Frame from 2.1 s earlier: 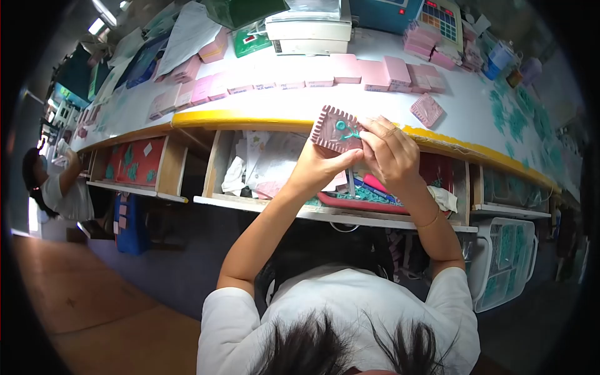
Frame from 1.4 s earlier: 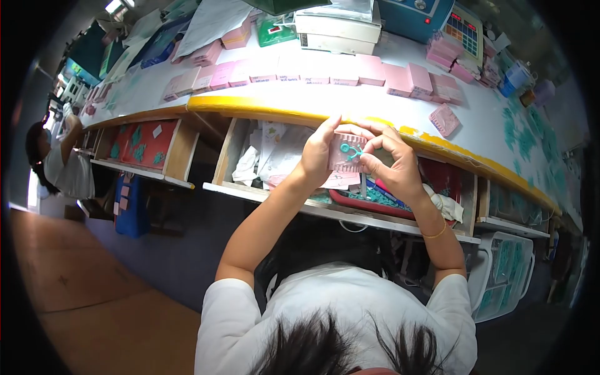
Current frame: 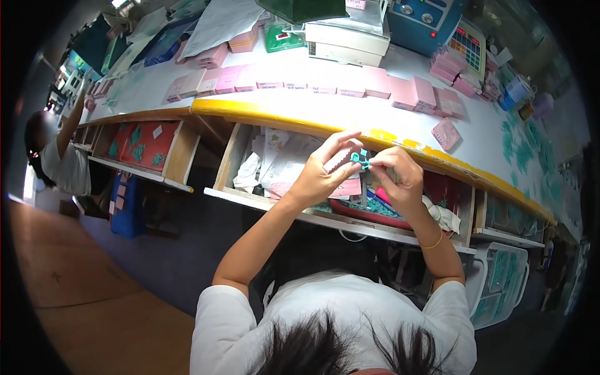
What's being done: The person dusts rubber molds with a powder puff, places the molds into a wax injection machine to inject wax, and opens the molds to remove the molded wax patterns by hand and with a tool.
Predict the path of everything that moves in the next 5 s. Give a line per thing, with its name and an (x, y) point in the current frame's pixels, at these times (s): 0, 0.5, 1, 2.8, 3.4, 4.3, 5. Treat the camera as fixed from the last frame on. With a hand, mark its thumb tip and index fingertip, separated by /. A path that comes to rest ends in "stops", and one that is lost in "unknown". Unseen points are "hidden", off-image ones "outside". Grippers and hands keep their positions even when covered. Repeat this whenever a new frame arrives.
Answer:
pink rubber mold half: (341, 161) (339, 166) hidden (387, 155) (367, 116) stops
pink rubber mold half: (446, 134) (446, 134) (446, 134) (446, 134) (447, 135) (406, 172) (409, 151)
green branched wax pattern: (360, 158) (356, 160) (378, 155) hidden hidden hidden hidden
white cloth powder puff: (442, 216) (442, 216) (442, 216) (404, 189) (438, 206) (424, 200) (413, 187)
left hand: (359, 165)/(362, 138) (354, 172)/(364, 149) (353, 158)/(360, 140) (389, 137)/(404, 153) (448, 138)/(442, 125) (409, 162)/(416, 178) (406, 136)/(419, 146)
right hand: (374, 167)/(376, 162) (369, 167)/(372, 162) (392, 167)/(397, 163) (423, 229)/(436, 214) (438, 221)/(448, 212) (440, 238)/(453, 223) (437, 220)/(446, 214)

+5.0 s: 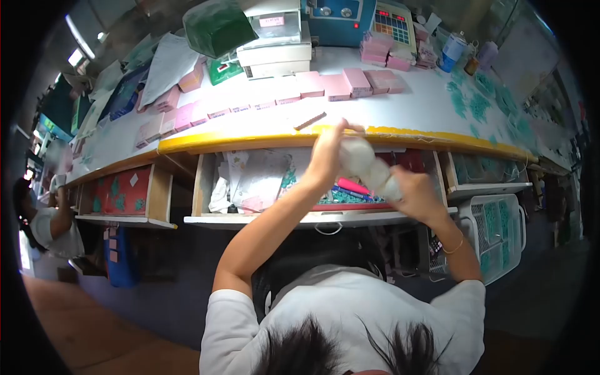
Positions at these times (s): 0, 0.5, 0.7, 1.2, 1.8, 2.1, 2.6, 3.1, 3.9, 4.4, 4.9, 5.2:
pink rubber mold half: (306, 116) (306, 116) (306, 116) (271, 130) (358, 123) (361, 119) (358, 121) (336, 123) (342, 153) (297, 66) (271, 30) (274, 22)
pink rubber mold half: (348, 134) (289, 115) (333, 116) (256, 129) (358, 113) (362, 109) (357, 113) (330, 112) (339, 140) (294, 52) (277, 16) (279, 13)
white cloth powder puff: (367, 167) (397, 178) stops
clear acrylic plate: (274, 30) (274, 30) (274, 30) (274, 30) (274, 30) (275, 39) (286, 130) (337, 157) (320, 155) (292, 91) (280, 40) (279, 27)
pink labeled rubber mold: (272, 22) (272, 22) (272, 22) (272, 22) (272, 22) (271, 23) (278, 88) stops
left hand: (340, 121)/(357, 127) (290, 111)/(284, 101) (329, 128)/(334, 104) (267, 141)/(261, 124) (299, 75)/(306, 73) (248, 55)/(260, 59) (267, 141)/(281, 154) (329, 181)/(341, 174) (310, 192)/(317, 181) (265, 119)/(291, 125) (236, 61)/(251, 63) (256, 42)/(266, 43)
right hand: (402, 190)/(408, 181) (401, 185)/(401, 166) (360, 120)/(361, 116) (351, 113)/(356, 111) (363, 112)/(361, 101) (362, 127)/(370, 107) (359, 133)/(368, 111) (344, 141)/(341, 120) (343, 163)/(352, 142) (362, 113)/(362, 94) (361, 117)/(360, 103) (360, 118)/(360, 105)

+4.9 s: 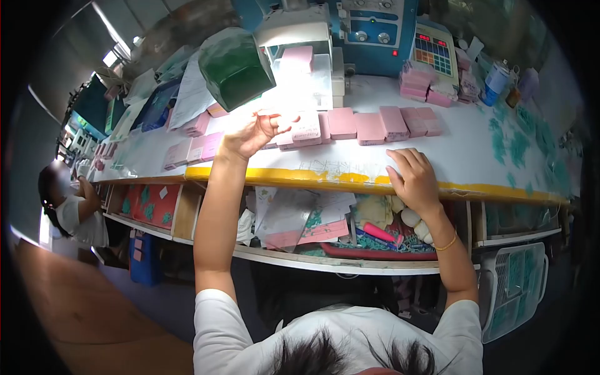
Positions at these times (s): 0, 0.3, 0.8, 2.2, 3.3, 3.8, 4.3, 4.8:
pink rubber mold half: (297, 64) (302, 52) hidden hidden hidden hidden hidden hidden
clear acrylic plate: (302, 86) (304, 64) stops
pink labeled rubber mold: (306, 128) (306, 128) (306, 128) (181, 151) hidden hidden hidden hidden
pink rubber mold half: hidden hidden hidden hidden (387, 175) (360, 172) (364, 162) (412, 166)
pink mold half with yellow insert: hidden hidden hidden hidden (384, 182) (360, 180) (364, 178) (354, 196)
left hand: (258, 103)/(274, 105) (282, 77)/(294, 77) (294, 75)/(308, 95) (202, 135)/(196, 127) (313, 194)/(317, 169) (345, 191)/(349, 173) (346, 200)/(362, 181) (348, 189)/(354, 199)
right hand: (393, 168)/(393, 152) (392, 169)/(393, 154) (393, 169)/(393, 157) (394, 169)/(391, 159) (404, 181)/(405, 169) (363, 189)/(370, 170) (375, 151)/(379, 149) (349, 214)/(358, 164)

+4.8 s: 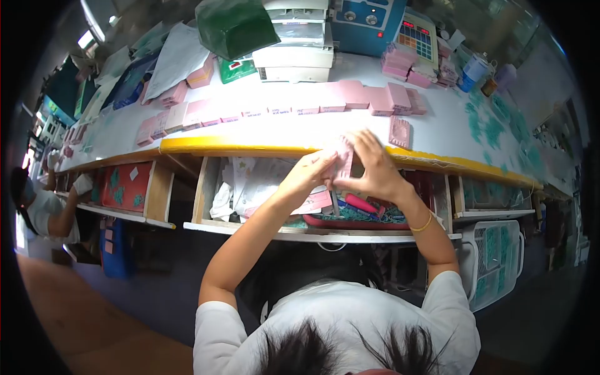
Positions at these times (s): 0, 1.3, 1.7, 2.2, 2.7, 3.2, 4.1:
pink rubber mold half: (400, 132) (355, 132) (354, 130) (360, 129) (364, 132) (351, 131) (354, 128)
pink mold half with yellow insert: (343, 161) (351, 144) (352, 143) (355, 137) (355, 132) (322, 137) (330, 153)
small pink and yellow mold plug: hidden hidden hidden (385, 108) (393, 122) (401, 137) (401, 137)
left hand: (337, 154)/(342, 165) (335, 140)/(349, 123) (336, 158)/(352, 143) (344, 158)/(359, 143) (352, 127)/(353, 112) (304, 128)/(316, 124) (322, 163)/(319, 151)
right hand: (338, 180)/(347, 129) (356, 150)/(362, 137) (354, 133)/(362, 134) (397, 96)/(384, 111) (359, 156)/(376, 115) (345, 148)/(352, 129) (337, 170)/(337, 158)

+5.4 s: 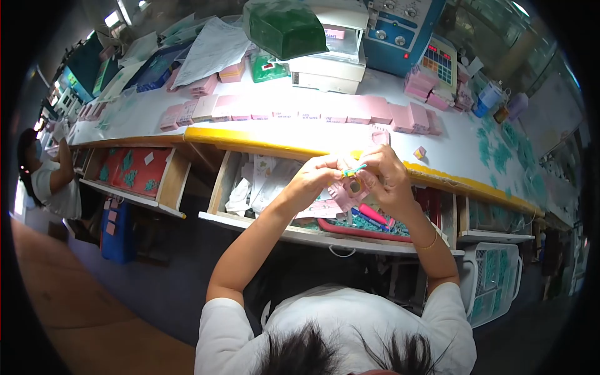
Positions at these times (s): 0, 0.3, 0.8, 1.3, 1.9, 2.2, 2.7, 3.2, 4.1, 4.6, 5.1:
pink mold half with yellow insert: (349, 187) (349, 192) (355, 171) (358, 161) (345, 144) (345, 144) (345, 144) (345, 144) (340, 143) (346, 135) (377, 140)
green wax ring: (351, 172) (352, 175) (363, 158) (382, 152) (365, 167) (365, 163) (394, 183) hidden hidden hidden hidden
left hand: (340, 175)/(345, 178) (345, 174)/(348, 179) (358, 155)/(362, 155) (357, 146)/(357, 149) (365, 174)/(367, 164) (356, 181)/(352, 153) outside (450, 338)/(454, 342) (352, 158)/(339, 135) (356, 151)/(353, 134) (375, 131)/(372, 127)
right hand: (360, 173)/(365, 165) (360, 173)/(366, 166) (368, 163)/(373, 156) (386, 154)/(392, 151) (366, 171)/(368, 168) (365, 173)/(364, 171) (396, 196)/(396, 191) (504, 254)/(503, 252) (402, 175)/(411, 150) (389, 153)/(406, 121) (377, 156)/(389, 129)

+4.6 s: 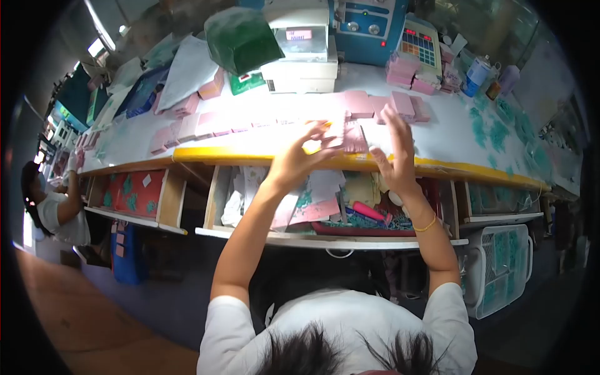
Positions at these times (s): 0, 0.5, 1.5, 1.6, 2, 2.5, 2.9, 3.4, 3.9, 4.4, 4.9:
pink rubber mold half: (354, 138) (363, 144) (365, 142) (365, 140) (362, 142) (361, 151) (360, 143) stops
pink mold half with yellow insert: (323, 137) (358, 137) (354, 143) (355, 141) (351, 144) (354, 144) (354, 140) (355, 138) (354, 139) (342, 133) (355, 138)
bright pink handled tool: (368, 212) (368, 212) (365, 210) (365, 208) (375, 198) (378, 126) (387, 64) (373, 64) (381, 71) (369, 141) (366, 74)
left hand: (336, 152)/(331, 135) (355, 128)/(352, 124) (353, 149)/(358, 144) (353, 150)/(356, 146) (350, 153)/(358, 136) (350, 152)/(362, 130) (347, 154)/(351, 154) (346, 152)/(343, 156) stops
right hand: (368, 150)/(384, 113) (361, 153)/(369, 124) (371, 216)/(366, 202) (371, 213)/(366, 201) (374, 206)/(374, 197) (364, 137)/(365, 132) (373, 65)/(376, 66) (363, 68)/(366, 67) (372, 74)/(374, 75) (359, 137)/(362, 134) (357, 79)/(361, 79)

